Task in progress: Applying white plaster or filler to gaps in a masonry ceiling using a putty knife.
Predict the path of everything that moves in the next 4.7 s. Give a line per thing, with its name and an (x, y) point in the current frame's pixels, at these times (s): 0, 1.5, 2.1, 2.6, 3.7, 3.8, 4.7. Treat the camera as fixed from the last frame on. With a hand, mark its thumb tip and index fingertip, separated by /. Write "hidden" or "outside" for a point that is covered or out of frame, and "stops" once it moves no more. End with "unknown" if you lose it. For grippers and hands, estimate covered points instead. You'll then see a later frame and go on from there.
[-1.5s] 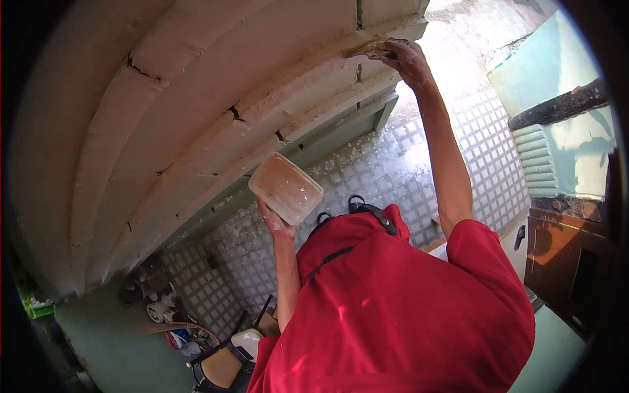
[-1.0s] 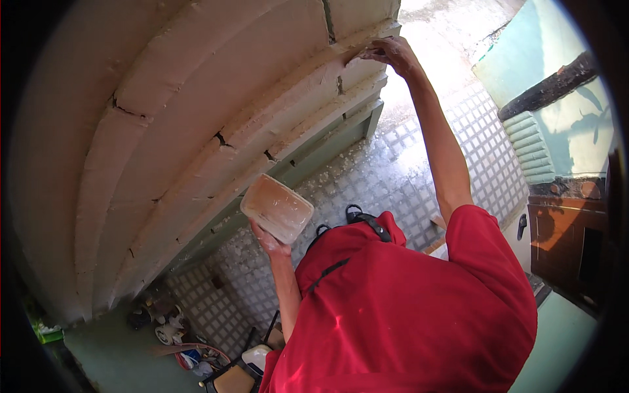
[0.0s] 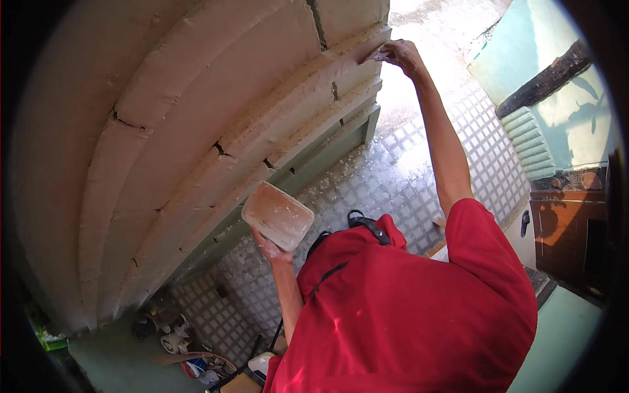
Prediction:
rectangular plastic plaster tub: (278, 215) (256, 240) (242, 257) (243, 258) (243, 259) (243, 260) hidden
plaster-covered red putty scraper: (377, 53) (288, 120) (265, 154) (259, 128) (265, 131) (278, 139) (270, 146)
left hand: (249, 225)/(258, 208) (230, 251)/(238, 235) (219, 266)/(227, 252) stops
right hand: (384, 47)/(382, 48) (293, 136)/(286, 121) (276, 169)/(270, 155) (258, 118)/(255, 121) (276, 122)/(273, 125) (281, 127)/(280, 130) (270, 140)/(269, 139)

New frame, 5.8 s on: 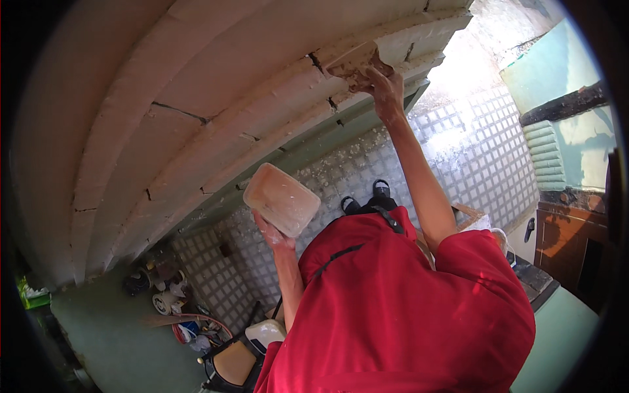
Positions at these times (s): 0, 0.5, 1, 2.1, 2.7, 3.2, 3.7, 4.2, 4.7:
rectangular plastic plaster tub: (282, 199) (285, 195) (285, 194) hidden hidden hidden (281, 206) (282, 206) (297, 195)
plaster-covered red putty scraper: (360, 66) (392, 50) (400, 59) (410, 48) (408, 49) (383, 61) (350, 72) (351, 70) (389, 81)
right hand: (368, 67)/(362, 67) (405, 48)/(397, 46) (405, 61)/(399, 56) (408, 58)/(406, 61) (404, 60)/(407, 44) (374, 79)/(370, 59) (353, 91)/(349, 70) (348, 91)/(344, 66) (385, 95)/(381, 81)

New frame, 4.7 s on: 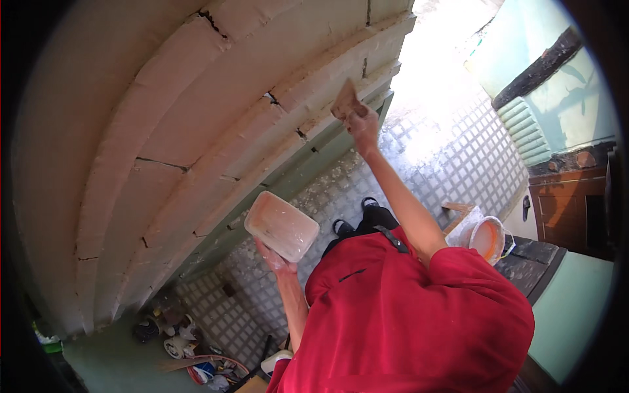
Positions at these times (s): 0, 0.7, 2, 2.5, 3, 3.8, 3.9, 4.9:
rectangular plastic plaster tub: (281, 226) (339, 194) (344, 191) (344, 190) (341, 189) (337, 194) (338, 194) (337, 188)
plaster-covered red putty scraper: (347, 101) (368, 67) (378, 60) (378, 53) (367, 53) (340, 75) (338, 78) (392, 59)
left hand: (252, 236)/(262, 218) (309, 208)/(313, 192) (322, 207)/(321, 191) (321, 206)/(321, 190) (318, 204)/(316, 187) (312, 213)/(312, 195) (312, 212)/(312, 195) (310, 201)/(315, 183)
right hand: (346, 115)/(339, 103) (369, 66)/(366, 64) (381, 60)/(377, 57) (381, 61)/(377, 60) (374, 72)/(365, 56) (350, 93)/(338, 72) (346, 97)/(333, 75) (399, 69)/(389, 53)

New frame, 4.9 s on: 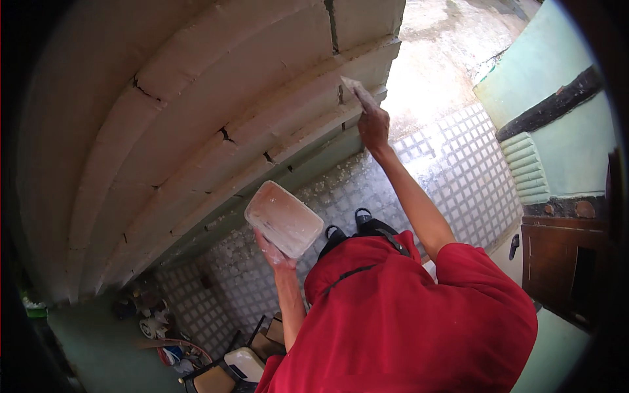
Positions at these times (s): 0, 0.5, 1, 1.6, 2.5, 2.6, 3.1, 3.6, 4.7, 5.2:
rectangular plastic plaster tub: (284, 220) (285, 225) (290, 222) (296, 217) (295, 220) (295, 221) (298, 219) (301, 217) (291, 222) (298, 212)
plaster-covered red putty scraper: (358, 92) (373, 67) (373, 83) (375, 80) (383, 58) (382, 68) (385, 62) (402, 61) (328, 92) (376, 89)
right hand: (366, 103)/(355, 86) (374, 81)/(368, 67) (369, 97)/(365, 84) (373, 90)/(368, 79) (378, 75)/(377, 61) (379, 81)/(378, 67) (382, 74)/(380, 60) (404, 76)/(400, 51) (336, 114)/(321, 86) (378, 93)/(375, 88)

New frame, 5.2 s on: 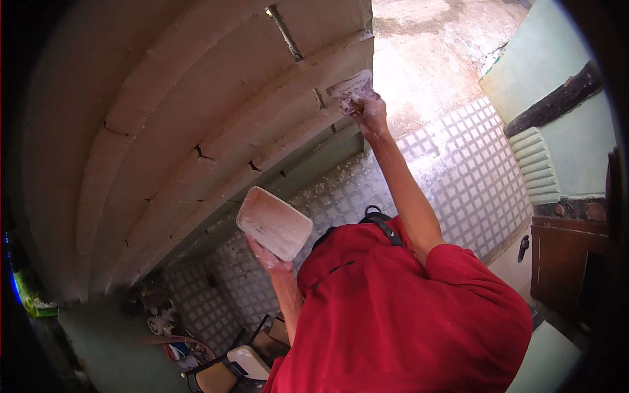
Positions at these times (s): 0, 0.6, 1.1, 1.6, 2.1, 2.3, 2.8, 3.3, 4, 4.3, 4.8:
rectangular plastic plaster tub: (274, 223) hidden hidden (282, 219) (285, 212) (286, 215) (290, 202) (287, 215) (272, 240) (255, 249) hidden
plaster-covered red putty scraper: (353, 91) (356, 80) (374, 75) (372, 72) (363, 83) (374, 64) (360, 74) (300, 105) (303, 96) (248, 142) (255, 132)
right hand: (355, 96)/(353, 90) (360, 77)/(356, 73) (377, 78)/(374, 76) (374, 84)/(375, 67) (367, 96)/(363, 74) (373, 79)/(375, 56) (363, 94)/(358, 65) (311, 126)/(293, 101) (313, 118)/(298, 92) (260, 161)/(241, 139) (262, 155)/(251, 128)

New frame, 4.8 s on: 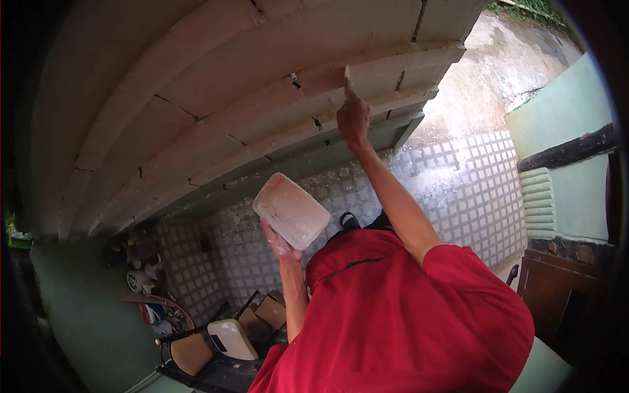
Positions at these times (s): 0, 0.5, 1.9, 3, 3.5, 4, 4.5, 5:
rectangular plastic plaster tub: hidden hidden (438, 170) (438, 176) (433, 169) (438, 148) (437, 138) (426, 156)
plaster-covered red putty scraper: (350, 85) (319, 116) (468, 160) (439, 167) (447, 166) (467, 140) (466, 130) (460, 92)
right hand: (349, 108)/(347, 80) (327, 134)/(319, 114) (474, 160)/(468, 144) (447, 166)/(440, 148) (458, 175)/(451, 161) (476, 150)/(470, 141) (475, 142)/(469, 134) (462, 100)/(460, 89)

